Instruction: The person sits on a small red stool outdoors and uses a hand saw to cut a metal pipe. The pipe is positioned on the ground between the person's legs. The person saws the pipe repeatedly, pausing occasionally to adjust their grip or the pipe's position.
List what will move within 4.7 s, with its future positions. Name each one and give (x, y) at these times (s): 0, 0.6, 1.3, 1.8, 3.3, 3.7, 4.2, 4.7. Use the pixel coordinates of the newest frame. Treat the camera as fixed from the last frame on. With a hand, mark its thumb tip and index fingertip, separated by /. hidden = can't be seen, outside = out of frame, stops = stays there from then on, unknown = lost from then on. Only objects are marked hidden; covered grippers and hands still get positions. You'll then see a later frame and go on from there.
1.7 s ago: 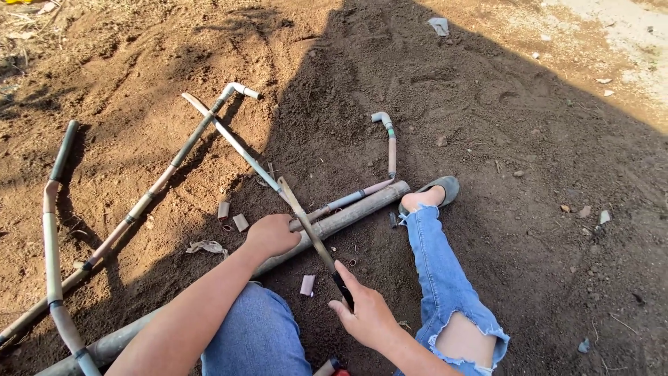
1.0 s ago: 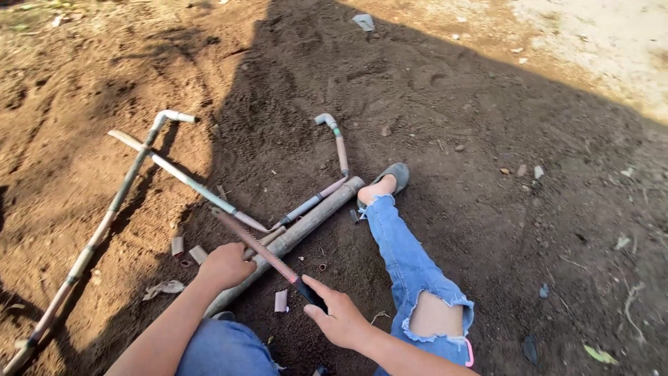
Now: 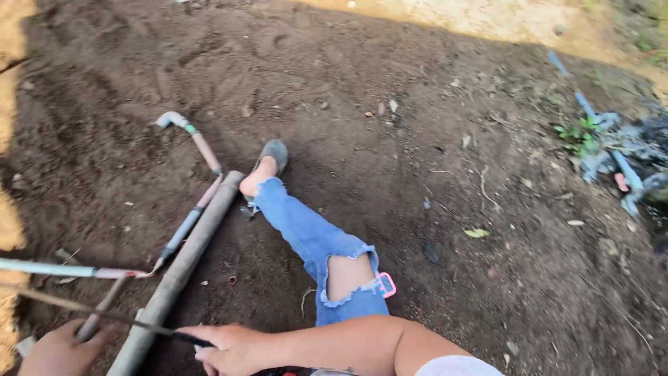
hand saw with black handle: (110, 316) (149, 315) (162, 294) (163, 301) (169, 291) (175, 298) (161, 299) (145, 299)
short brownish pipe piece: (102, 308) (133, 295) (118, 286) (85, 282) (76, 275) (58, 276) (71, 276) (93, 275)
left hand: (116, 328)/(104, 326) (119, 308)/(134, 325) (106, 295)/(118, 314) (75, 297)/(102, 308) (87, 301)/(71, 306) (71, 298)/(61, 308) (78, 303)/(70, 307) (96, 301)/(72, 301)
right hand: (199, 351)/(176, 331) (208, 351)/(194, 326) (225, 326)/(211, 313) (234, 324)/(217, 318) (241, 324)/(224, 312) (247, 323)/(233, 311) (236, 324)/(220, 306) (228, 323)/(212, 307)

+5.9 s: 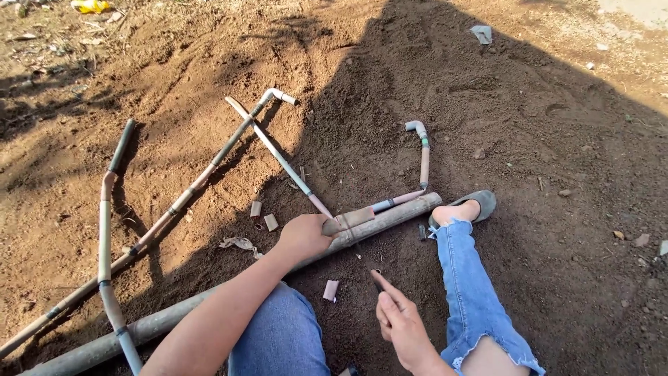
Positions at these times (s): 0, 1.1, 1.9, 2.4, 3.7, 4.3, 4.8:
hand saw with black handle: (354, 239) (353, 254) (352, 256) (355, 253) (350, 244) stops
short brownish pipe piece: (348, 220) (340, 234) (336, 234) (340, 230) (341, 221) (345, 234) (333, 217)
left hand: (333, 236)/(325, 236) (330, 247)/(319, 243) (328, 250)/(316, 247) (331, 245)/(319, 242) (333, 234)/(324, 238) (335, 248)/(323, 244) (328, 234)/(317, 240)
right hand: (380, 296)/(374, 273) (375, 306)/(362, 292) (371, 308)/(356, 300) (374, 304)/(358, 294) (372, 301)/(358, 288) stops

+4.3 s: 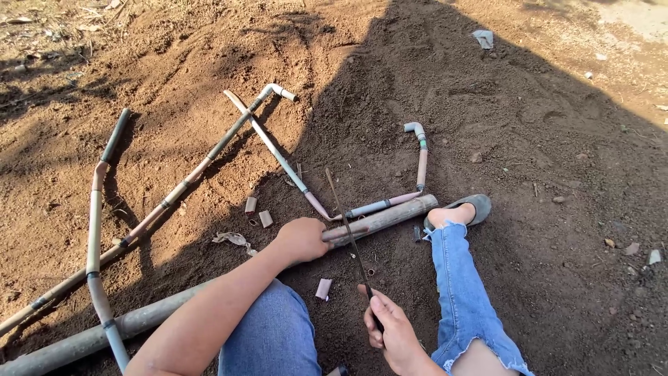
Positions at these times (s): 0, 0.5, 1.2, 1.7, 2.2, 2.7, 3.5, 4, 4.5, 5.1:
hand saw with black handle: (353, 243) (350, 243) (353, 240) (346, 244) (338, 242) (336, 239) (347, 256) (360, 249) (357, 244) (359, 237)
short brownish pipe piece: (342, 232) (330, 214) (334, 222) (326, 208) (328, 209) (326, 202) (327, 194) (335, 195) (342, 206) (341, 201)
left hand: (331, 246)/(319, 241) (325, 232)/(314, 237) (320, 237)/(309, 236) (318, 223)/(308, 229) (322, 222)/(310, 223) (318, 217)/(305, 225) (321, 209)/(309, 211) (324, 209)/(316, 216) (328, 216)/(320, 222) (330, 213)/(321, 221)
right hand: (372, 300)/(359, 287) (370, 300)/(356, 288) (373, 295)/(359, 285) (371, 302)/(358, 289) (367, 303)/(356, 291) (366, 303)/(351, 293) (370, 317)/(359, 305) (387, 322)/(378, 302) (389, 318)/(380, 297) (387, 309)/(383, 285)

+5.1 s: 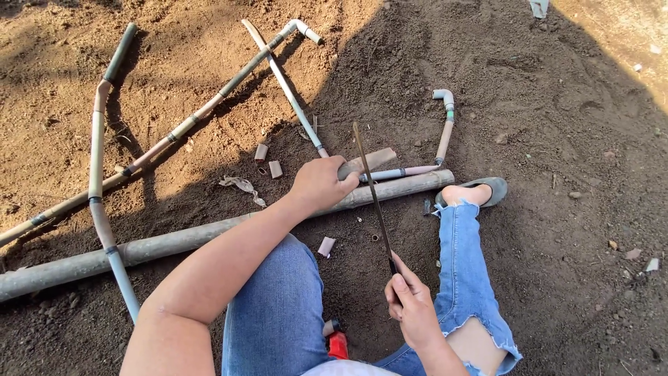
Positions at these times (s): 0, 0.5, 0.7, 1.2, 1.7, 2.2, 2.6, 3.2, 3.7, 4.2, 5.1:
hand saw with black handle: (376, 203) (370, 210) (372, 203) (370, 204) (362, 200) (362, 199) (362, 199) (369, 191) (366, 192) (364, 195) (368, 189)
short brownish pipe piece: (366, 163) (361, 160) (370, 171) (369, 173) (358, 166) (363, 171) (362, 169) (378, 193) (370, 172) (368, 179) (375, 188)
left hand: (353, 174)/(341, 181) (349, 173)/(341, 179) (355, 180)/(345, 183) (356, 180)/(345, 186) (348, 173)/(339, 184) (352, 184)/(342, 193) (351, 181)/(342, 192) (363, 195)/(352, 202) (358, 183)/(352, 193) (357, 186)/(345, 197) (363, 193)/(349, 200)
right hand: (394, 277)/(392, 253) (391, 283)/(390, 259) (391, 277)/(390, 253) (387, 272)/(385, 248) (382, 269)/(380, 247) (381, 266)/(379, 244) (379, 266)/(377, 245) (384, 259)/(381, 238) (382, 262)/(381, 239) (381, 263)/(379, 242) (382, 256)/(382, 233)

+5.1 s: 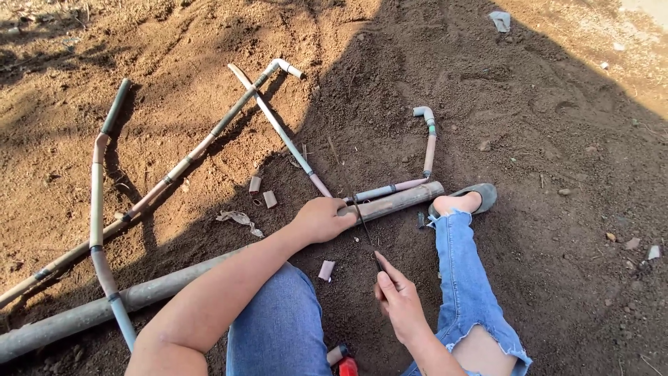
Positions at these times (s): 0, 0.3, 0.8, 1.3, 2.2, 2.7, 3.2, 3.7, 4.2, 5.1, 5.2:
short brownish pipe piece: (363, 210) (353, 200) (360, 210) (364, 211) (360, 203) (357, 202) (363, 214) (368, 215) (362, 207) (351, 197) (349, 197)
left hand: (352, 215)/(340, 224) (344, 209)/(336, 219) (346, 210)/(337, 222) (351, 218)/(340, 226) (348, 215)/(339, 221) (345, 212)/(336, 218) (351, 219)/(339, 225) (355, 222)/(344, 229) (350, 216)/(341, 223) (343, 205)/(334, 216) (339, 203)/(329, 216)

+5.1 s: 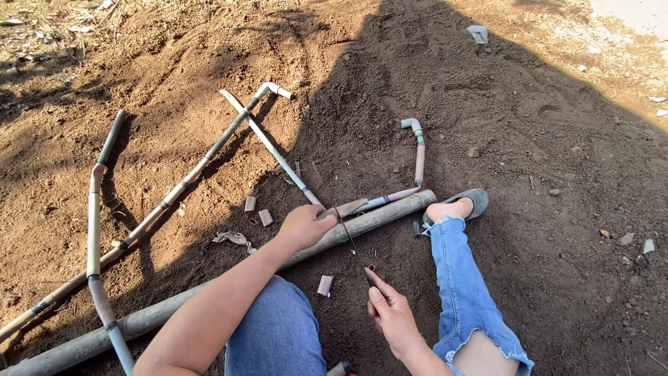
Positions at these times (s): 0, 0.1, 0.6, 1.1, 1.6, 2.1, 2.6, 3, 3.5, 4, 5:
short brownish pipe piece: (342, 210) (341, 210) (347, 219) (355, 226) (347, 214) (350, 214) (349, 214) (351, 216) (352, 222) (349, 225) (349, 227)
left hand: (335, 218)/(328, 230) (331, 217)/(323, 230) (336, 224)/(328, 233) (344, 231)/(334, 240) (337, 219)/(325, 235) (339, 220)/(330, 235) (337, 224)/(330, 234) (339, 225)/(330, 236) (344, 241)/(334, 223) (334, 239)/(334, 228) (333, 240)/(332, 229)

